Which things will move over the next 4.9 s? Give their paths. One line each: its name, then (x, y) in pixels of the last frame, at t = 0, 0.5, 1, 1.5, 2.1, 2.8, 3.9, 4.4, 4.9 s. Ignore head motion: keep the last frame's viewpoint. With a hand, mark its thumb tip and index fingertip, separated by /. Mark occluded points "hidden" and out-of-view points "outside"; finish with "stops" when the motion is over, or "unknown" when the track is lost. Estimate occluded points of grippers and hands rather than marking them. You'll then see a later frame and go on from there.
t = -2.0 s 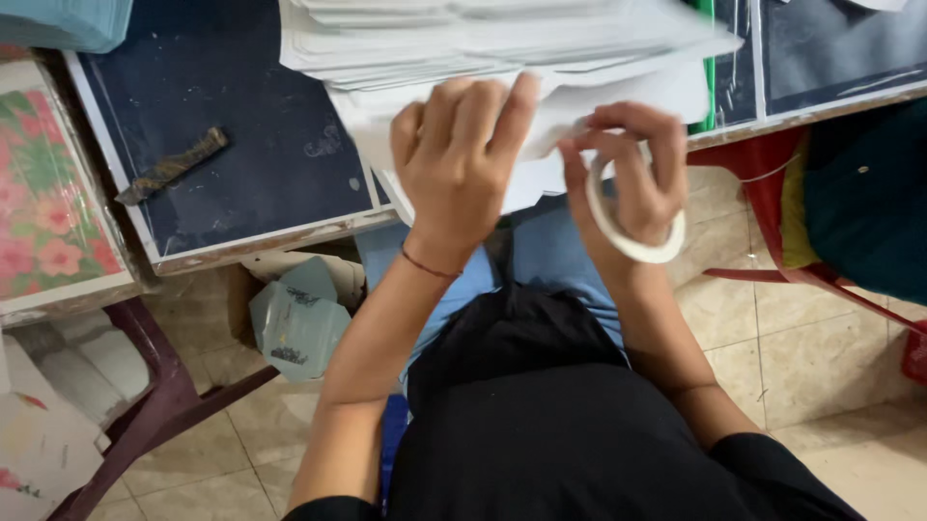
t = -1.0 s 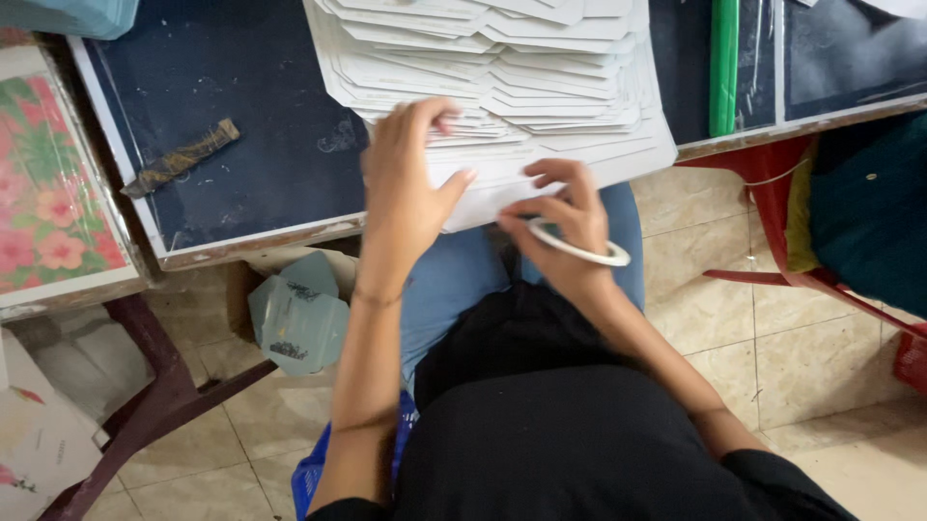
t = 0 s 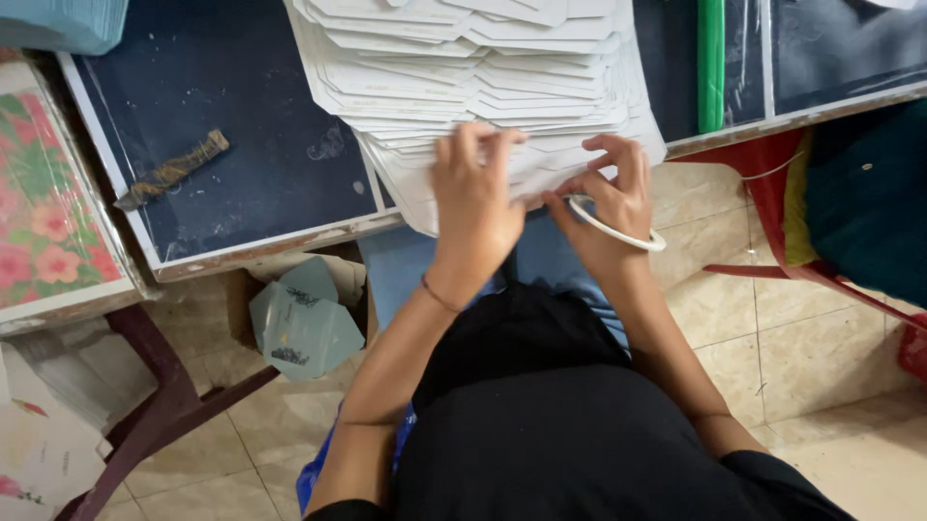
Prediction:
roll of white tape: (616, 223) (654, 212) (625, 214) (591, 240) (547, 241) (639, 208) (612, 258) (597, 232) (579, 202)
stack of white-backed envelope blanks: (471, 80) (497, 55) (470, 74) (478, 80) (472, 86) (470, 69) (459, 0) stops
left hand: (524, 212)/(519, 152) (504, 83)/(519, 113) (525, 196)/(511, 132) (464, 194)/(460, 139) (445, 242)/(414, 173) (544, 192)/(543, 176) (524, 178)/(502, 128) (531, 161)/(519, 141) (351, 158)/(283, 92)
right hand: (549, 194)/(569, 200) (586, 142)/(600, 151) (557, 182)/(565, 173) (528, 216)/(532, 210) (479, 216)/(486, 206) (562, 167)/(584, 176) (553, 218)/(555, 222) unknown

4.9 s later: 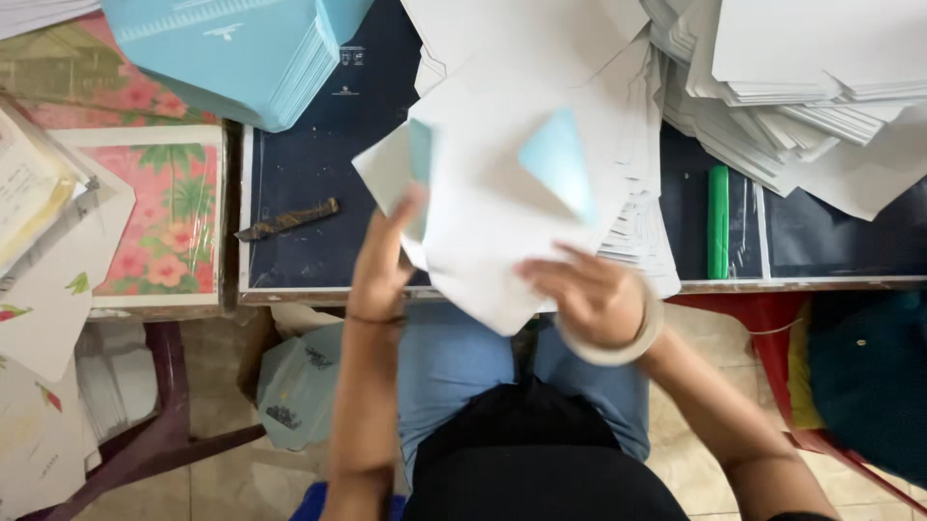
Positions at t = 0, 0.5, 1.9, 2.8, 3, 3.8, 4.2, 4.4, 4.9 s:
roll of white tape: (608, 318) (625, 346) (722, 352) (716, 223) (716, 207) (715, 196) (868, 246) (814, 223) (789, 184)
stack of white-backed envelope blanks: (543, 51) (543, 51) (534, 150) (549, 145) (550, 144) (556, 151) (664, 91) (637, 67) (594, 129)
folded teal and white envelope: (485, 195) (116, 216) (120, 203) stops
left hand: (442, 249)/(404, 196) (123, 284)/(73, 318) (541, 300)/(579, 240) (558, 212)/(568, 131) unknown
right hand: (557, 295)/(552, 266) (552, 324)/(575, 294) (684, 301)/(724, 286) (716, 171)/(700, 159) (700, 156)/(700, 154) (624, 165)/(697, 130) (753, 202)/(917, 167) (741, 192)/(920, 152) (699, 232)/(761, 160)

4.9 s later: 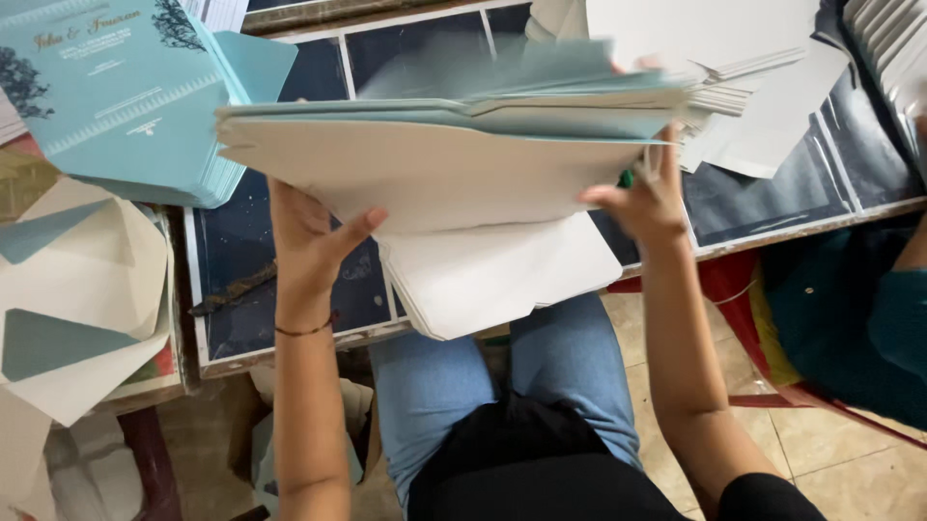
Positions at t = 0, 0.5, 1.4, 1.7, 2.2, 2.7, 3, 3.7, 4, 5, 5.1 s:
roll of white tape: (652, 156) (754, 214) (693, 217) (691, 157) (622, 155) (686, 186) (691, 222) (687, 240) (516, 268) (773, 249) (734, 250)
stack of white-backed envelope blanks: (456, 145) (448, 155) (464, 181) (468, 243) (483, 276) (462, 187) (446, 170) (466, 181) (451, 181) (576, 189) (586, 215)
single flat envelope blank: hidden hidden (492, 48) (492, 48) (472, 71) (395, 99) (450, 103) hidden hidden hidden hidden
left hand: (367, 216)/(287, 122) (364, 176)/(296, 128) (384, 214)/(350, 166) (389, 269)/(361, 246) (386, 293)/(364, 279) (392, 216)/(298, 145) (355, 219)/(205, 149) (387, 231)/(307, 170) (382, 234)/(313, 188) (417, 243)/(315, 173) (444, 255)/(401, 197)
right hand: (593, 214)/(626, 141) (699, 188)/(663, 154) (632, 193)/(721, 91) (607, 145)/(631, 79) (567, 154)/(586, 120) (638, 175)/(658, 130) (680, 255)/(717, 140) (614, 228)/(717, 171) (397, 194)/(361, 158) (710, 222)/(850, 171) (687, 249)/(795, 151)

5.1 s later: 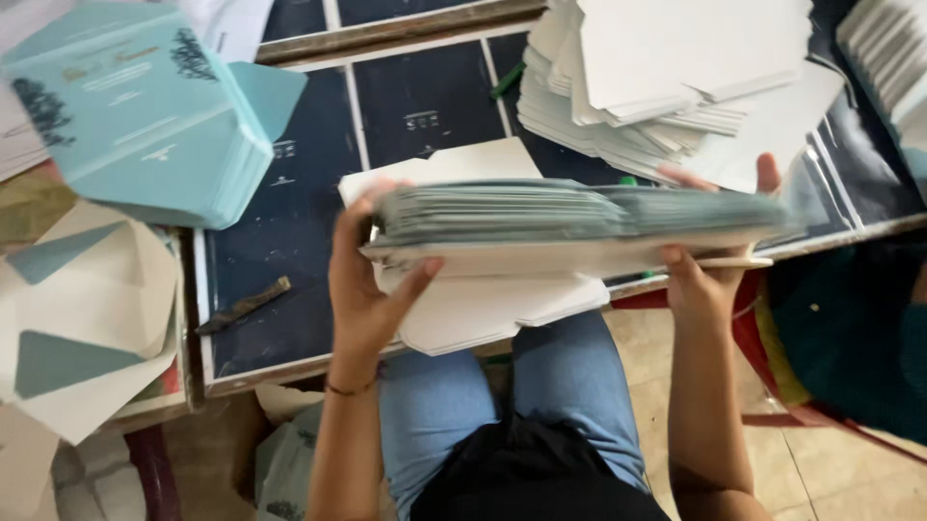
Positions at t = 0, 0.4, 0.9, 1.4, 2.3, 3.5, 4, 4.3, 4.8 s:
roll of white tape: (724, 263) (722, 269) (699, 268) (727, 269) (680, 271) (645, 269) (772, 230) (890, 274) outside
stack of white-backed envelope blanks: (572, 229) (572, 217) (571, 208) (554, 261) (537, 248) (530, 209) (534, 173) (566, 32) (705, 20)
folded teal and white envelope: hidden hidden hidden hidden (807, 105) (807, 105) (807, 105) (925, 115) outside
left hand: (435, 267)/(393, 211) (449, 253)/(395, 174) (476, 275)/(409, 156) (490, 283)/(411, 170) (459, 268)/(388, 193) (466, 245)/(416, 188) (467, 214)/(424, 205) outside outside
right hand: (677, 263)/(783, 168) (686, 252)/(809, 188) (677, 240)/(743, 191) (684, 269)/(781, 193) (666, 261)/(721, 184) (582, 250)/(662, 206) (717, 200)/(823, 130) outside outside

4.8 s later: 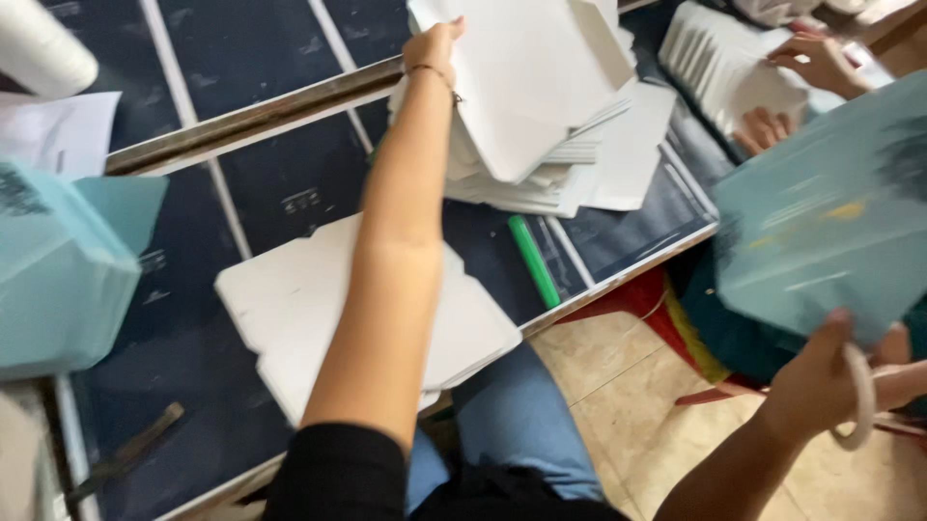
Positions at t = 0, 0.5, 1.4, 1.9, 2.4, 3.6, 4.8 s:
roll of white tape: (855, 397) (683, 349) (487, 382) (468, 399) (467, 379) (436, 369) (476, 331)
stack of white-backed envelope blanks: (529, 72) (508, 122) stops
folded teal and white envelope: (833, 217) (648, 169) (297, 305) (289, 319) (289, 319) (342, 300) (349, 286)
left hand: (469, 3)/(446, 31) (414, 78)/(434, 49) (330, 384)/(232, 386) (371, 398)/(367, 395) (317, 383)/(287, 357) (376, 395)/(344, 376) (396, 380)/(364, 361)
right hand: (847, 326)/(917, 340) (658, 295)/(675, 285) (424, 353)/(417, 360) (407, 369)/(409, 366) (400, 365)/(409, 366) (388, 386)/(394, 378) (437, 335)/(444, 330)

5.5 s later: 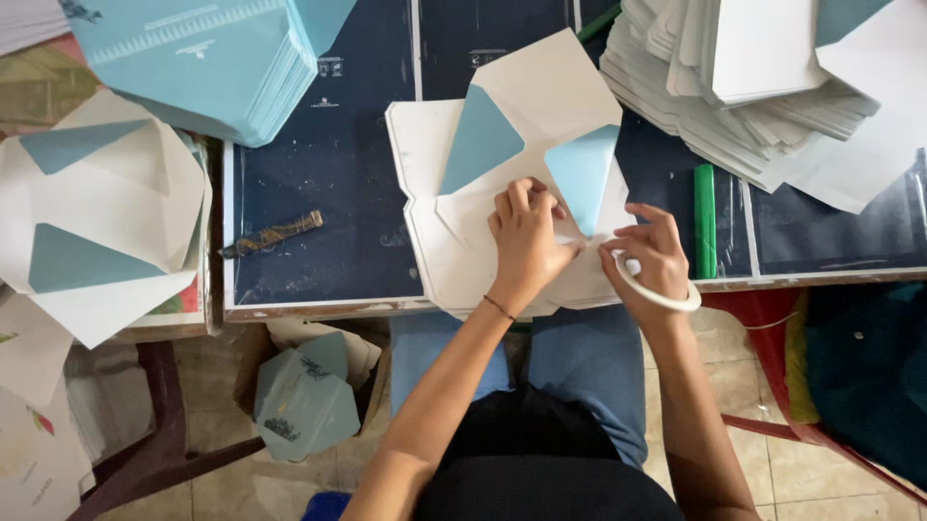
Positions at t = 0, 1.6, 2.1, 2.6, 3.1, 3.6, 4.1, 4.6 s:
roll of white tape: (658, 282) (690, 333) (785, 269) (876, 209) (775, 154) (645, 311) (576, 312) (550, 315)
folded teal and white envelope: (529, 152) hidden (118, 190) (156, 208) stops
folded teal and white envelope: (876, 51) hidden hidden (694, 136) (609, 223) (539, 181) (552, 186) (548, 185)
right hand: (605, 255)/(607, 254) (630, 285)/(632, 278) unknown

